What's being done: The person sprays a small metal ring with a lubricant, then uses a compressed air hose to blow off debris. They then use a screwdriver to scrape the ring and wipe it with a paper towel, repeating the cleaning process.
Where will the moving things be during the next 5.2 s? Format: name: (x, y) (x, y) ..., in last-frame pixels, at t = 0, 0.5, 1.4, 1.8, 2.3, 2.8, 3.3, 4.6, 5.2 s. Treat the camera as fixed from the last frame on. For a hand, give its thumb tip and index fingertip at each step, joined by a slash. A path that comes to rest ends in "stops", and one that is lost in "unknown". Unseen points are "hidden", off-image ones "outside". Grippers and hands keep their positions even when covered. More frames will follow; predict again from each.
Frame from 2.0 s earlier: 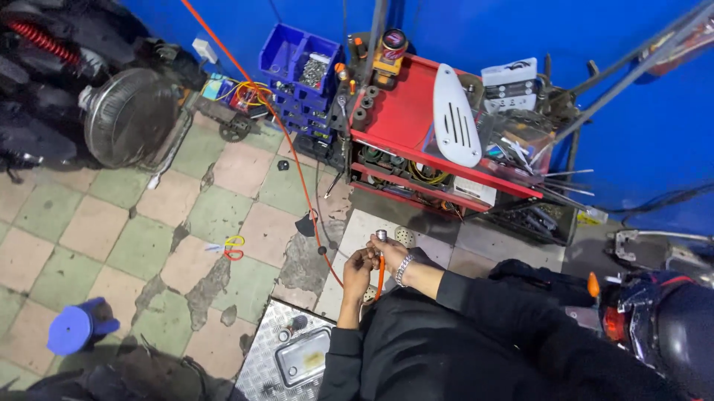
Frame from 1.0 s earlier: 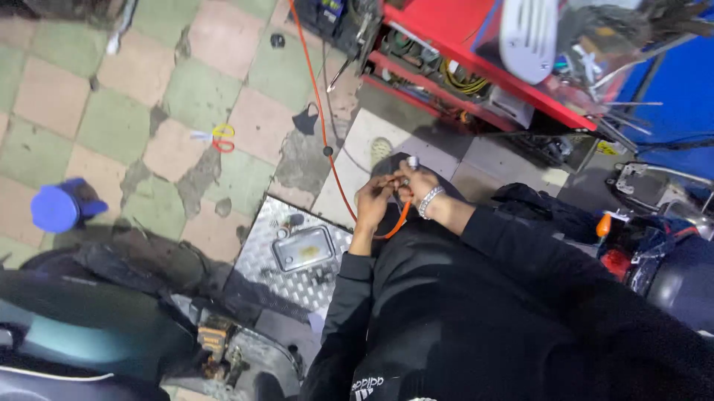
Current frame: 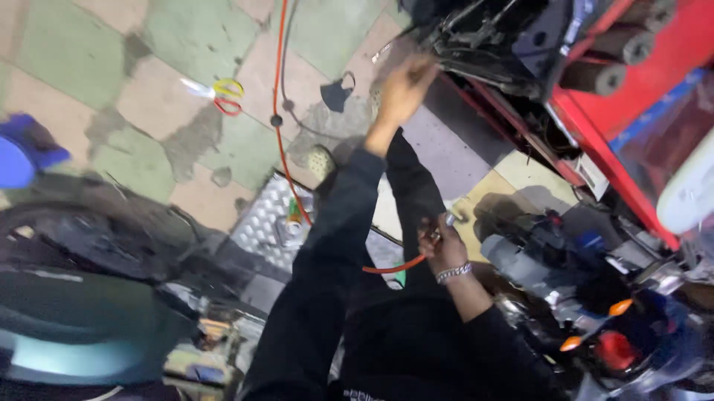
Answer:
orange air hose: (296, 195) (341, 151) (366, 111) (384, 138) (338, 279) (320, 282) (329, 237) (325, 176) (332, 170)
metal air blow gun: hidden hidden (407, 19) (326, 208) (364, 343) (346, 325) (346, 279) (340, 188) (348, 176)
small ball bearing ring: hidden hidden hidden hidden hidden hidden hidden (293, 235) (326, 193)
left hand: (441, 66)/(435, 60) (498, 19)/(488, 25) outside (295, 198)/(319, 188) (350, 341)/(357, 333) (332, 325)/(337, 314) (332, 272)/(337, 265) (298, 230)/(291, 239) (322, 197)/(320, 196)
right hand: (444, 212)/(431, 221) (468, 171)/(449, 178) (469, 133)/(447, 130) (389, 198)/(384, 181) (382, 333)/(374, 323) (361, 314)/(340, 304) (356, 262)/(348, 255) (345, 187)/(334, 184) (351, 179)/(345, 174)

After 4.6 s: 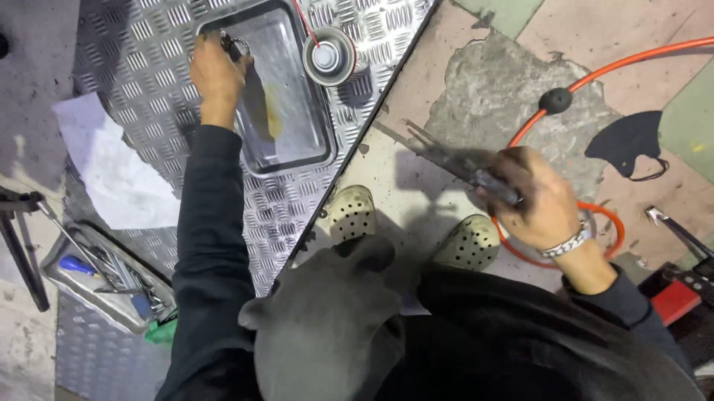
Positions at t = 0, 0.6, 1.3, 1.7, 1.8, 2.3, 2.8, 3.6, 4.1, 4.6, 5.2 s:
orange air hose: (524, 130) (548, 149) (586, 139) (597, 148) (596, 147) (593, 149) (595, 150) (592, 147) (591, 148) (589, 149) (572, 167)
metal air blow gun: (477, 176) (532, 197) (561, 171) (558, 173) (560, 171) (554, 174) (555, 172) (559, 169) (557, 171) (555, 171) (589, 177)
small ball bearing ring: (236, 49) (421, 131) (533, 97) (531, 87) (535, 90) (541, 91) (530, 95) (528, 100) (529, 93) (526, 93) (527, 99)
left hand: (252, 63)/(223, 44) (411, 123)/(406, 115) (529, 95)/(526, 88) (527, 88)/(524, 79) (528, 90)/(526, 80) (529, 90)/(531, 80) (518, 93)/(524, 77) (518, 97)/(518, 90) (517, 97)/(519, 84) (513, 97)/(515, 86) (510, 103)/(516, 90)
right hand: (481, 189)/(488, 156) (524, 208)/(533, 186) (549, 179)/(562, 170) (545, 182)/(559, 175) (547, 181)/(558, 178) (544, 184)/(553, 188) (547, 181)/(551, 192) (548, 177)/(557, 186) (545, 180)/(554, 194) (543, 179)/(551, 193) (580, 183)/(580, 188)

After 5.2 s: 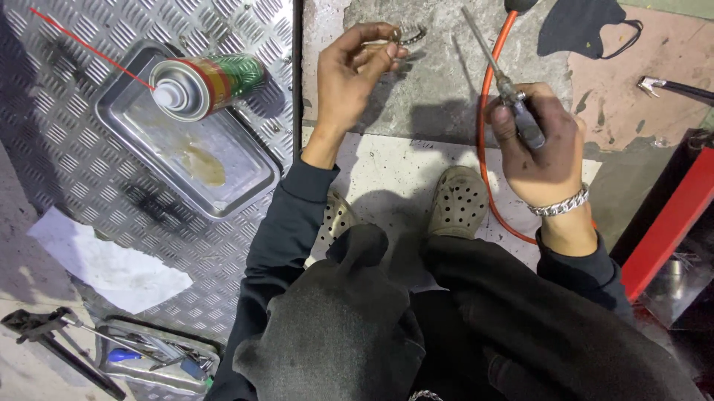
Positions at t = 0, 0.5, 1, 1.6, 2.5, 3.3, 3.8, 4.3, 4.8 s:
orange air hose: (485, 89) (489, 71) (484, 78) (486, 81) (487, 82) (484, 84) stops
metal air blow gun: (508, 92) (475, 121) (450, 132) (469, 130) (476, 146) (454, 140) (471, 135) (476, 134) (468, 143)
small ball bearing ring: (409, 36) (394, 51) (386, 67) (393, 68) (391, 67) (385, 63) (376, 62) (388, 70) (398, 75)
left hand: (394, 49)/(393, 31) (388, 59)/(382, 35) (373, 52)/(374, 59) (386, 70)/(403, 49) (380, 63)/(402, 45) (378, 59)/(393, 44) (401, 76)/(379, 36) (411, 82)/(389, 45) (414, 89)/(390, 58)
right hand: (498, 105)/(506, 108) (468, 141)/(474, 121) (444, 154)/(456, 130) (459, 148)/(475, 137) (457, 153)/(479, 149) (447, 155)/(465, 146) (467, 149)/(473, 134) (469, 149)/(481, 146) (460, 154)/(480, 158)

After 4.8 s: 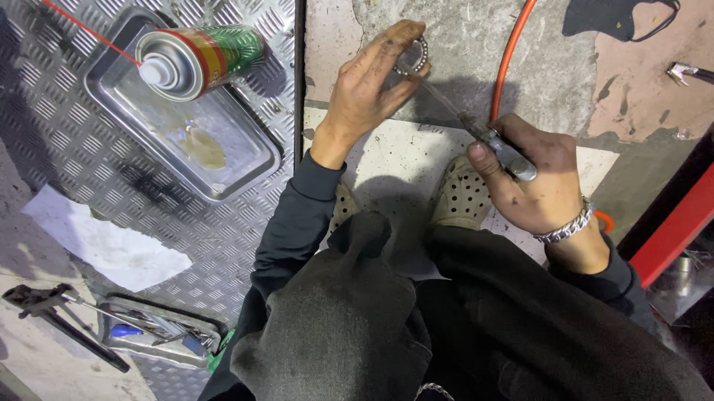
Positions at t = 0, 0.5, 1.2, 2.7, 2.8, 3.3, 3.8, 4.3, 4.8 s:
orange air hose: (502, 71) (503, 71) (501, 71) (499, 74) (498, 78) (492, 81) (499, 79) (511, 68) (482, 82)
metal air blow gun: (483, 134) (490, 131) (492, 114) (492, 124) (507, 122) (497, 133) (496, 130) (516, 123) (457, 137)
small ball bearing ring: (411, 55) (409, 53) (407, 53) (408, 51) (391, 39) (372, 65) (389, 74) (406, 62) (349, 85)
left hand: (426, 71)/(403, 36) (423, 76)/(396, 45) (427, 71)/(407, 30) (420, 71)/(400, 33) (414, 61)/(394, 19) (365, 60)/(378, 36) (405, 63)/(413, 31) (427, 55)/(439, 24) (372, 81)/(377, 50)
right hand: (474, 146)/(495, 149) (486, 144)/(499, 149) (483, 125)/(501, 138) (488, 141)/(488, 143) (500, 137)/(495, 128) (492, 148)/(490, 130) (485, 147)/(492, 140) (498, 137)/(511, 128) (460, 154)/(460, 129)

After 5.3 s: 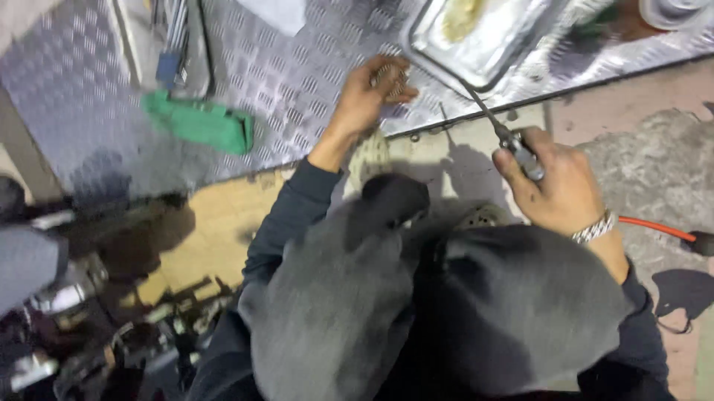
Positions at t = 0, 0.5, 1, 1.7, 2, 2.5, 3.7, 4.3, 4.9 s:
orange air hose: (653, 226) (591, 199) (580, 185) (583, 196) (577, 194) stops
metal air blow gun: (508, 138) (405, 104) (410, 134) (395, 153) (393, 152) (393, 164) stops
small ball bearing ring: (385, 78) (312, 15) outside outside (313, 70) (310, 79) hidden hidden hidden
small ball bearing ring: hidden hidden hidden hidden hidden hidden (487, 5) (475, 9) (471, 16)
white paper towel: (276, 11) (276, 11) (276, 11) outside (308, 29) (314, 9) stops
left hand: (402, 67)/(411, 63) (306, 13)/(306, 4) (341, 26)/(342, 18) (299, 23)/(301, 26) (313, 112)/(309, 110) outside (453, 17)/(457, 6) (449, 52)/(473, 17) (449, 49)/(471, 19)
right hand: (504, 152)/(520, 149) (393, 118)/(418, 119) (408, 172)/(415, 139) (404, 171)/(407, 151) (396, 168)/(404, 149) (429, 130)/(434, 125) (488, 156)/(483, 148) (460, 158)/(466, 150) (456, 153)/(459, 148)

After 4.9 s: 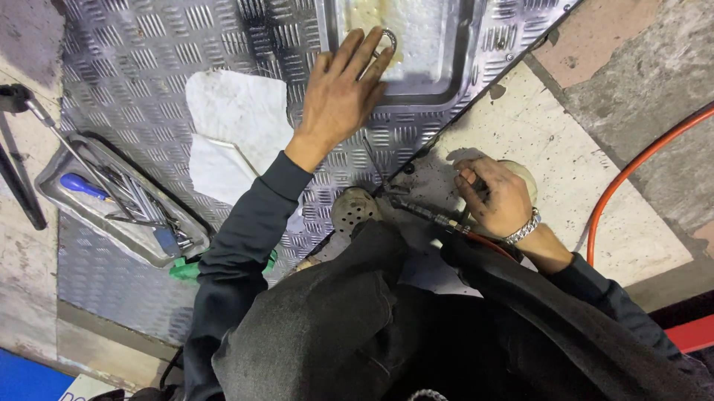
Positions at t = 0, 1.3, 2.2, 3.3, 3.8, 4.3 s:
small ball bearing ring: (384, 42) hidden (391, 53) (381, 37) (387, 57) (374, 48)
left hand: (384, 81)/(385, 43) (382, 78)/(385, 40) (386, 69)/(382, 66) (384, 50)/(385, 33) (382, 72)/(391, 57) (365, 79)/(362, 57)
right hand: (459, 179)/(459, 170) (455, 182)/(458, 172) (452, 184)/(452, 170) (452, 185)/(457, 183) (450, 184)/(460, 189) (447, 186)/(449, 179)

